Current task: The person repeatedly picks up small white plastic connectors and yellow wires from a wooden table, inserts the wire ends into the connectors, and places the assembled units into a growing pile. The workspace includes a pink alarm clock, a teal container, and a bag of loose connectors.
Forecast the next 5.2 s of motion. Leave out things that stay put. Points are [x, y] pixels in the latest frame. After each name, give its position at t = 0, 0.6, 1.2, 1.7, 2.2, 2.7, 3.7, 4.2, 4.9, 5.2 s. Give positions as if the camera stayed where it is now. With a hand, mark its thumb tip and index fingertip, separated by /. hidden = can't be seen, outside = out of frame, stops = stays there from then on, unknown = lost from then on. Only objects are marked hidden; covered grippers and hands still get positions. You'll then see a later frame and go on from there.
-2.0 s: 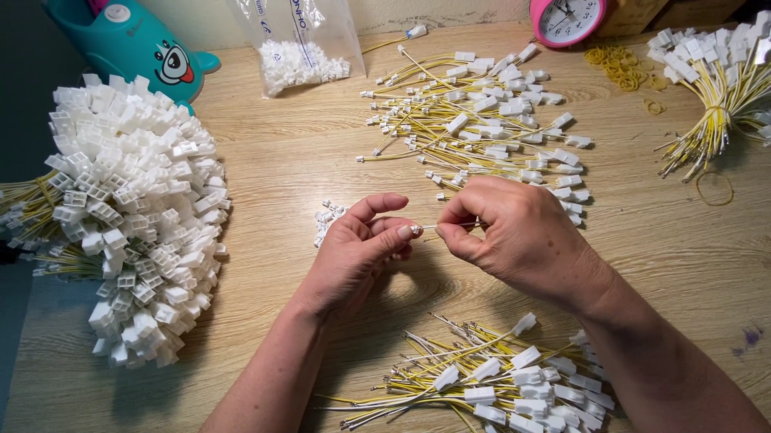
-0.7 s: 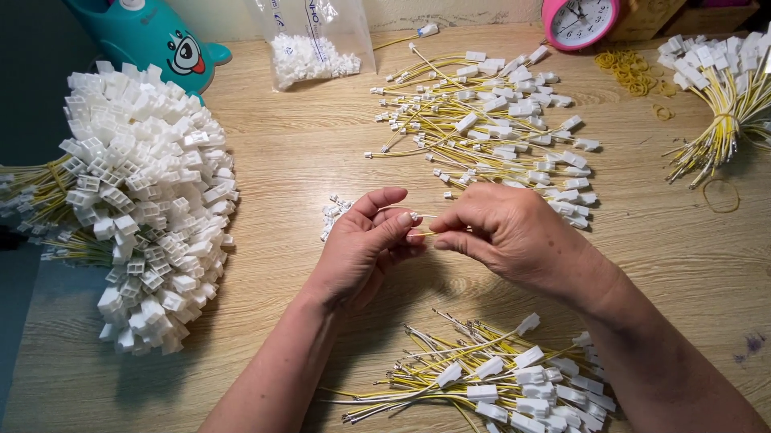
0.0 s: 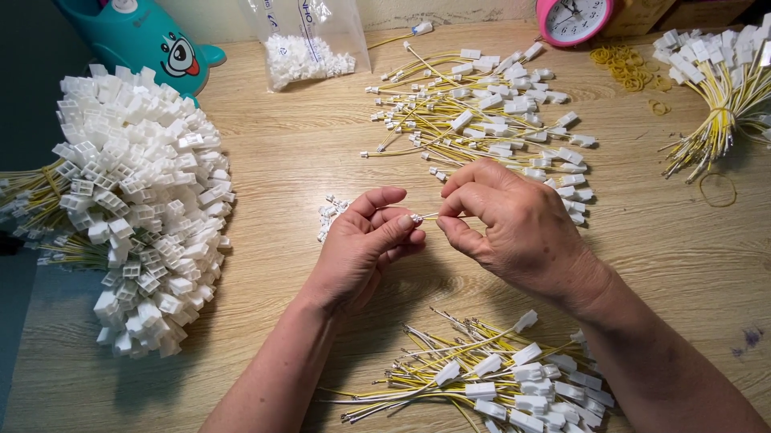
yellow and white wire pair with white plug: [460, 216] [461, 216] [461, 220] [456, 224] [489, 191] [499, 205] [499, 205] hidden hidden hidden
small white connector: [416, 219] [417, 219] [419, 223] [418, 222] [446, 193] stops
yellow and white wire pair with white plug: hidden hidden hidden hidden hidden hidden [452, 242] [404, 229] [418, 222] [420, 219]
left hand: [407, 220]/[401, 196] [407, 220]/[401, 196] [409, 223]/[405, 199] [411, 221]/[405, 200] [399, 209]/[389, 180] [383, 224]/[385, 204] [387, 222]/[394, 220] [391, 218]/[393, 216] [348, 198]/[348, 192] [361, 202]/[360, 197]
right hand: [445, 219]/[447, 218] [447, 216]/[449, 219] [445, 218]/[449, 220] [442, 217]/[443, 221] [457, 184]/[463, 185] [508, 330]/[495, 312] [507, 260]/[498, 256] [412, 237]/[411, 225] [420, 225]/[425, 228] [423, 227]/[425, 224]

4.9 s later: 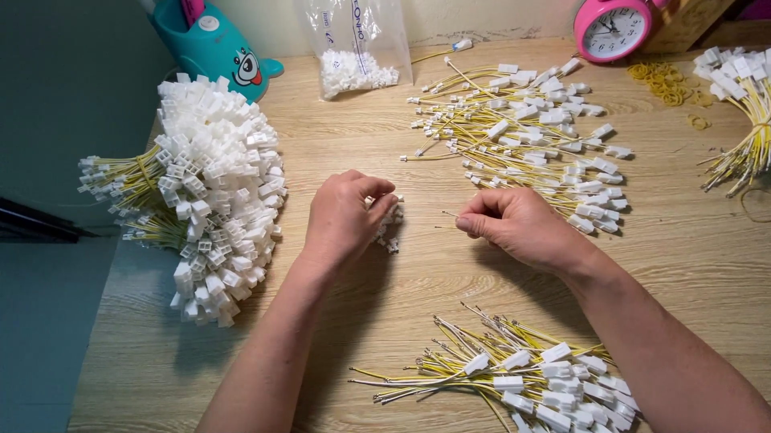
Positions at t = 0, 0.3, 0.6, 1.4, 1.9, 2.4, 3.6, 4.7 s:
left hand: [391, 196]/[390, 190] [401, 201]/[401, 196] [416, 192]/[419, 188] [437, 217]/[436, 202] [441, 221]/[439, 203] stops
right hand: [457, 223]/[462, 225] [460, 224]/[462, 222] [463, 223]/[467, 216] [468, 223]/[470, 225] [475, 221]/[485, 229] [472, 217]/[492, 227] [463, 216]/[484, 228] [464, 219]/[464, 222]

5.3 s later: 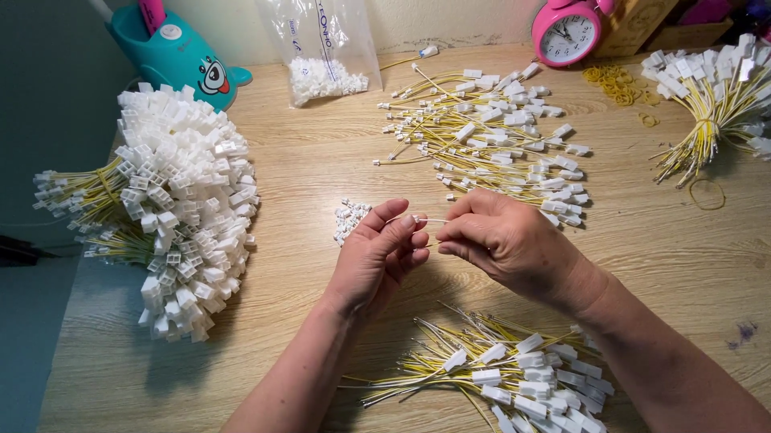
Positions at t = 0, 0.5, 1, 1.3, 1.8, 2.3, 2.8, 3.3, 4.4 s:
right hand: [441, 244]/[438, 245] [438, 227]/[448, 227] [441, 223]/[446, 224] [441, 221]/[449, 227] [444, 222]/[451, 226] [447, 220]/[455, 223] [447, 222]/[454, 231] [444, 220]/[451, 232] [445, 216]/[453, 233]

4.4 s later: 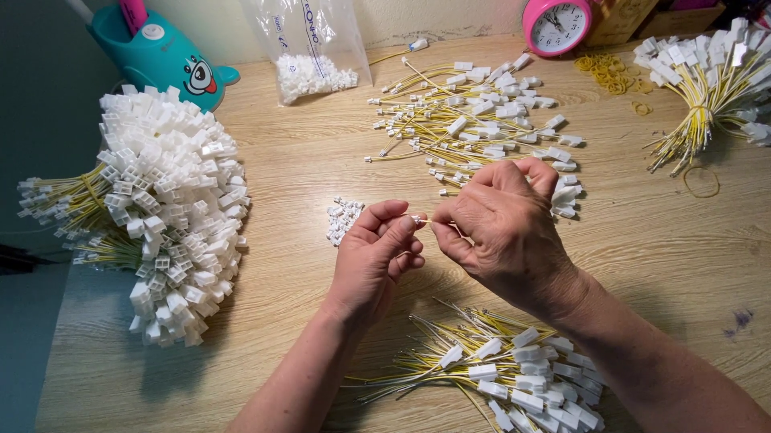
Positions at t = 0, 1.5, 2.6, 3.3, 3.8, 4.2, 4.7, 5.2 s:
yellow and white wire pair with white plug: [434, 223] [432, 222] [449, 234] [468, 249] [424, 185] [427, 174] [438, 186] [437, 185]
small white connector: [416, 219] [415, 220] [430, 220] [447, 224] [416, 181] [417, 171] [423, 186] [421, 186]
left hand: [413, 221]/[403, 207] [410, 223]/[404, 208] [424, 223]/[432, 220] [442, 226]/[449, 217] [411, 182]/[410, 170] [413, 172]/[413, 162] [418, 186]/[418, 175] [413, 187]/[420, 179]
right hand: [435, 212]/[444, 229] [435, 214]/[444, 225] [450, 224]/[465, 241] [471, 244]/[488, 258] [427, 188]/[436, 189] [432, 174]/[435, 179] [441, 186]/[449, 191] [438, 186]/[446, 188]

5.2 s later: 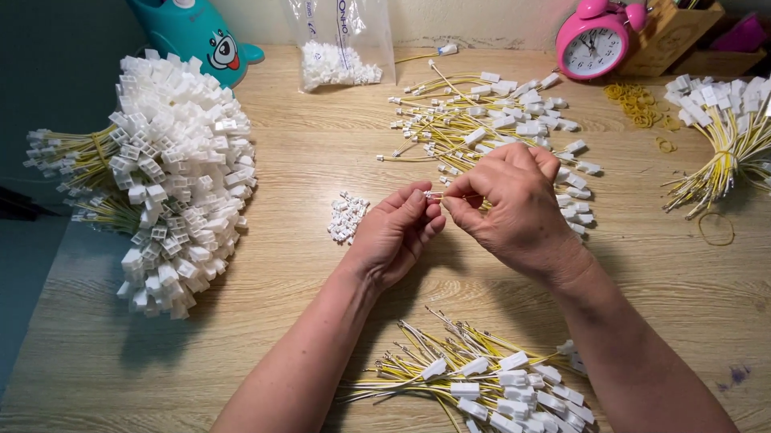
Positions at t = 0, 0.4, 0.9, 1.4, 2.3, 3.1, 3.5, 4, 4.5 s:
right hand: [444, 197]/[453, 200] [448, 197]/[457, 205] [452, 198]/[459, 204] [451, 195]/[462, 206] [447, 200]/[459, 211] [448, 196]/[458, 204] [451, 198]/[459, 207] stops

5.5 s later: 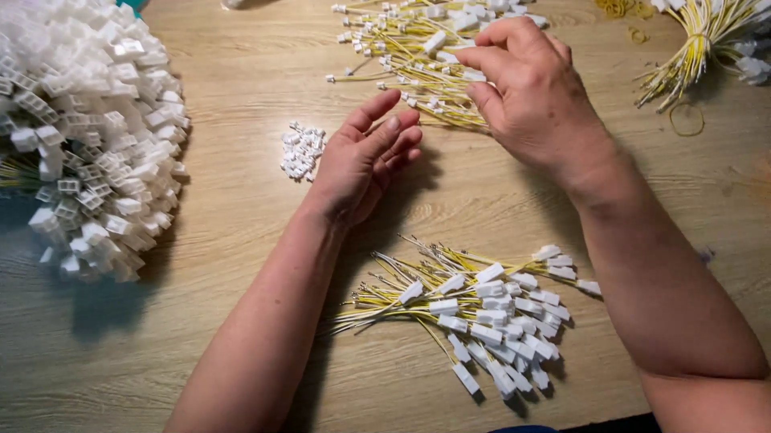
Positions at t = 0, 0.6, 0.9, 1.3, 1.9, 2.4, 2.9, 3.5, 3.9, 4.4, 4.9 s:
yellow and white wire pair with white plug: [464, 113] [465, 134] [465, 134] hidden hidden hidden hidden hidden hidden hidden hidden
yellow and white wire pair with white plug: [377, 312] [367, 322] [384, 242] [378, 127] [402, 145] [384, 140] [390, 144] [396, 151] [396, 153] [408, 127] [418, 139]
small white connector: hidden hidden hidden hidden hidden hidden hidden hidden hidden [380, 123] [394, 138]
left hand: [399, 122]/[397, 96] [402, 132]/[403, 109] [381, 114]/[409, 118] [403, 137]/[404, 127] [340, 116]/[343, 121] [378, 131]/[379, 135] [359, 152]/[349, 143] [329, 187]/[336, 174] [326, 174]/[323, 166] [376, 131]/[379, 114] [388, 141]/[395, 124]
right hand: [467, 84]/[456, 55] [396, 304]/[405, 291] [452, 237]/[444, 236] [423, 146]/[418, 149] [454, 163]/[453, 172] [384, 136]/[382, 142] [395, 139]/[399, 149] [401, 151]/[401, 157] [405, 151]/[403, 156] [420, 130]/[414, 127] [423, 131]/[425, 135]

